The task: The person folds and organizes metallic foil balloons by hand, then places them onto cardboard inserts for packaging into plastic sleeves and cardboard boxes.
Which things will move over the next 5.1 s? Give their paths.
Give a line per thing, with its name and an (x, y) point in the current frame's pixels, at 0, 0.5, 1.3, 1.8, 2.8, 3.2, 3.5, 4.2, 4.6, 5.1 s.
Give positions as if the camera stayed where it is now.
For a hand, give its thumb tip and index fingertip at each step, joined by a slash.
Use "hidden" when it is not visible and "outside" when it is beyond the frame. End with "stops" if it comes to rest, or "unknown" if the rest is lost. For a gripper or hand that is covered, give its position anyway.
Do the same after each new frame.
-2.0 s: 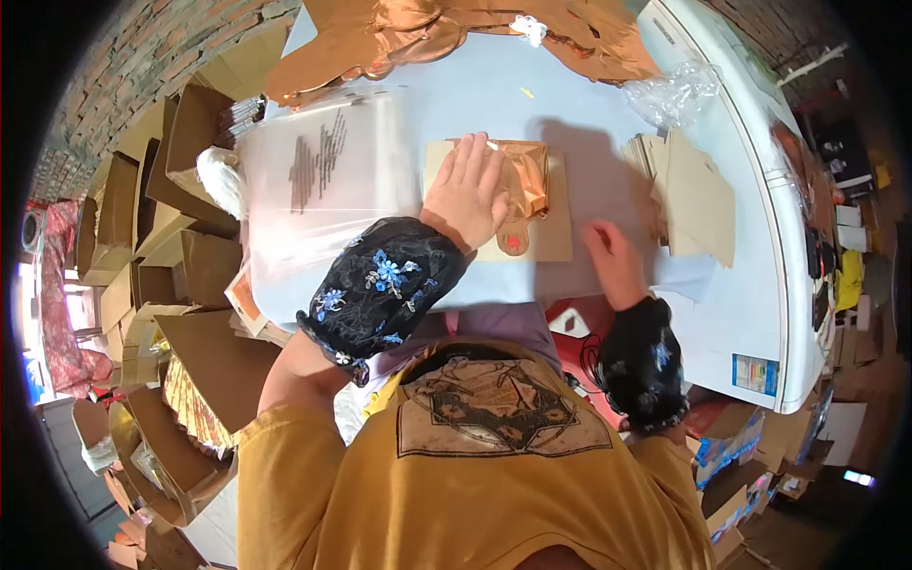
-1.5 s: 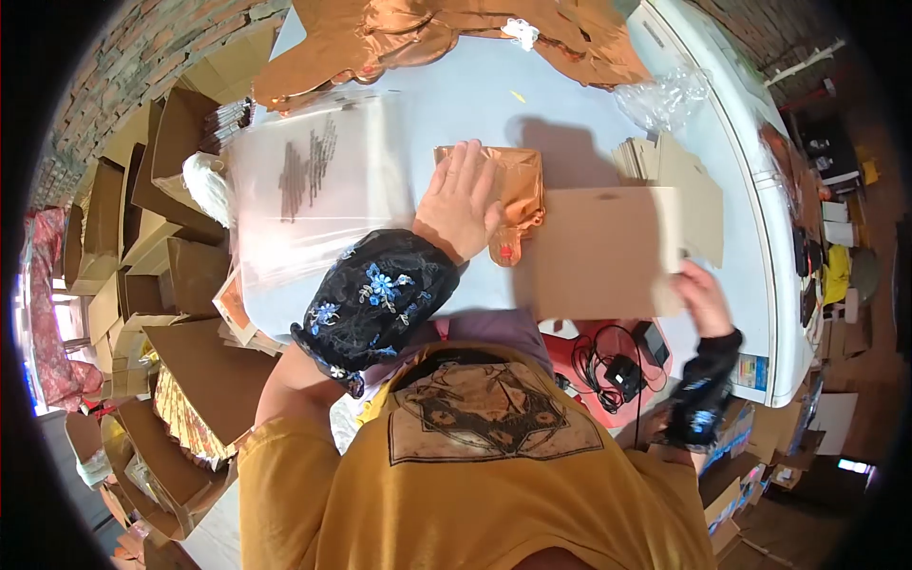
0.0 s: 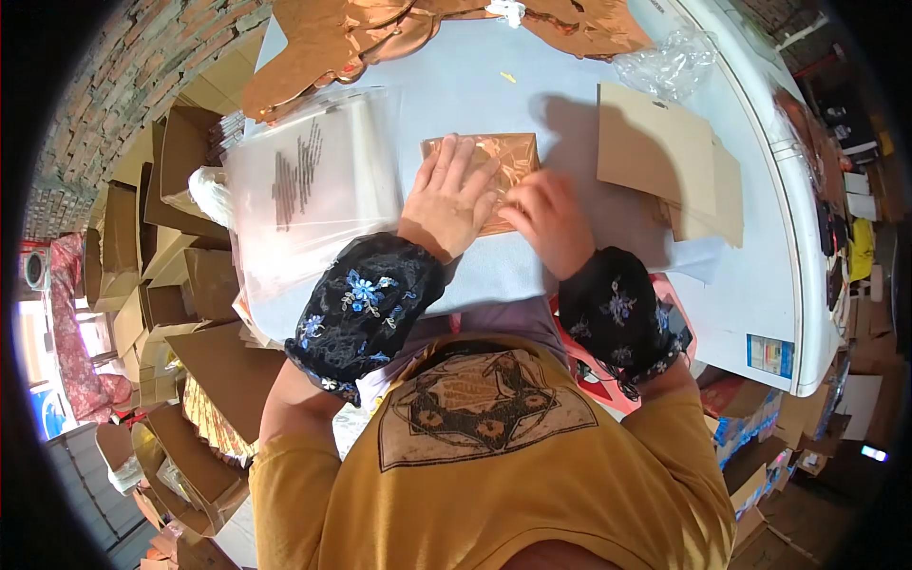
copper foil balloon: (496, 174) (487, 184) (527, 149) (552, 211) (634, 242) (633, 238) (541, 190) (537, 201) (536, 198) (534, 192)
tan cardboard insert: (654, 145) (654, 145) (654, 145) (654, 145) (677, 151) (646, 144) (482, 220) (467, 158) stops
left hand: (489, 196)/(490, 161) (461, 146)/(448, 120) (460, 66)/(465, 107) (496, 173)/(503, 168) (654, 132)/(641, 143) (608, 141)/(603, 148) (470, 194)/(467, 203) (542, 244)/(540, 191) (534, 245)/(542, 196) (532, 247)/(542, 195)
right hand: (504, 215)/(515, 207) (494, 251)/(496, 231) (544, 203)/(553, 201) (592, 228)/(580, 226) (673, 264)/(662, 258) (678, 262)/(665, 264) (584, 210)/(568, 211) (562, 235)/(554, 233) (566, 231)/(552, 236) (578, 169)/(579, 155)

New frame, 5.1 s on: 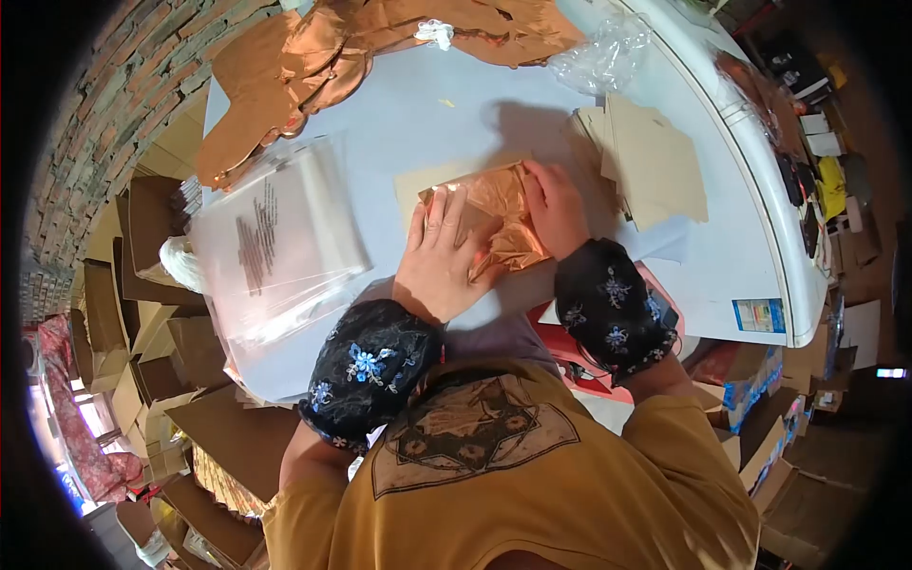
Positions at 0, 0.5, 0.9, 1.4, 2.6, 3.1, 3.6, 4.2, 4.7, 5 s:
copper foil balloon: (489, 214) (486, 211) (483, 222) (478, 225) (481, 216) (493, 217) (488, 215) (476, 201) (470, 222) (466, 223)
left hand: (496, 269)/(497, 216) (498, 271)/(497, 216) (496, 264)/(483, 203) (494, 262)/(455, 195) (492, 252)/(479, 201) (511, 257)/(498, 201) (518, 267)/(516, 212) (505, 256)/(505, 216) (433, 177)/(428, 180) (437, 179)/(428, 179)
right hand: (529, 182)/(527, 168) (518, 186)/(516, 164) (497, 204)/(490, 167) (499, 199)/(492, 164) (491, 219)/(495, 177) (553, 215)/(547, 197) (528, 226)/(528, 214) (505, 209)/(504, 196) (475, 238)/(486, 206) (475, 241)/(482, 203)

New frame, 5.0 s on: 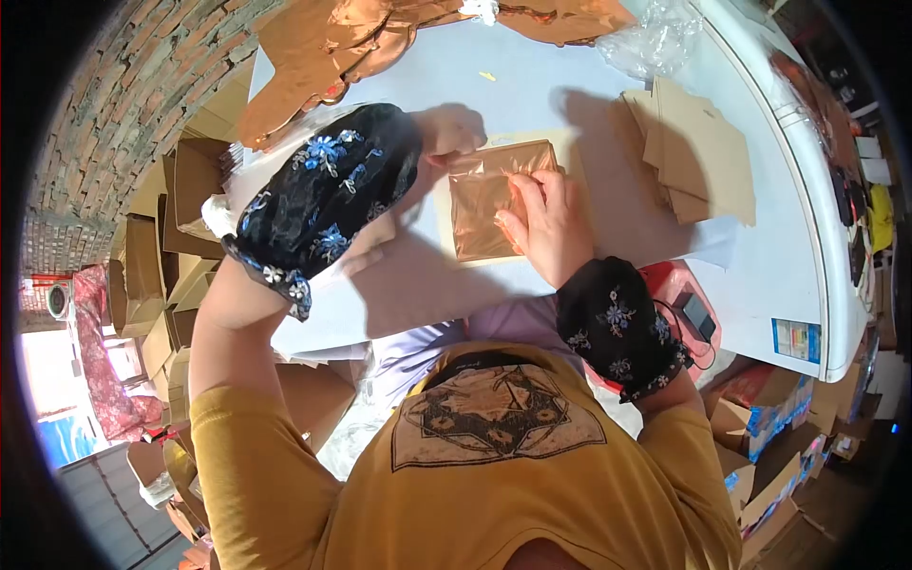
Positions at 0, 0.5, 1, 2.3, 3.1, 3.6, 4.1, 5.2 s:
left hand: (473, 151)/(465, 150) (473, 157)/(475, 145) (479, 155)/(477, 146) (462, 161)/(457, 159) (492, 211)/(483, 159) (497, 238)/(491, 185) (449, 223)/(446, 182) (462, 211)/(448, 166)
right hand: (506, 215)/(515, 177) (507, 219)/(515, 178) (508, 222)/(519, 182) (506, 230)/(513, 178) (505, 237)/(513, 183) (509, 230)/(521, 175) (510, 209)/(525, 157) (504, 215)/(521, 158)

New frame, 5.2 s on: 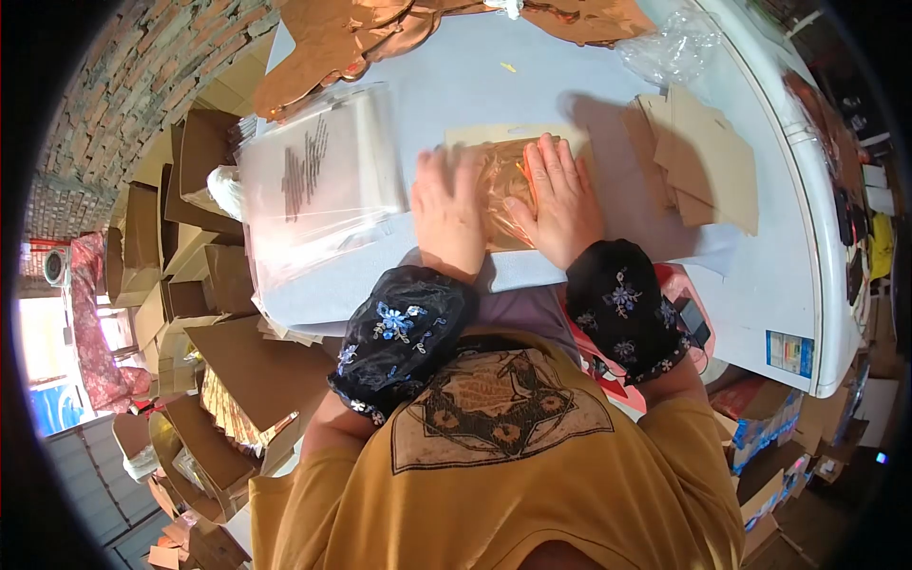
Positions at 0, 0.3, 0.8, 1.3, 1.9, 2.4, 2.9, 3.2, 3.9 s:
copper foil balloon: (507, 192) (514, 190) (523, 190) (533, 190) (493, 116) (488, 142) (498, 143) (503, 149) (489, 187)
tan cardboard insert: (499, 134) (499, 134) (499, 134) (499, 134) (499, 134) (499, 134) (499, 134) (505, 214) (569, 38)
left hand: (474, 193)/(464, 148) (507, 203)/(500, 157) unknown
right hand: (514, 201)/(535, 148) (519, 198)/(532, 152) (590, 184)/(587, 163) (561, 175)/(561, 178) (579, 166)/(598, 135) (565, 194)/(580, 146) (576, 221)/(601, 167) (577, 199)/(592, 162) (615, 23)/(609, 19)

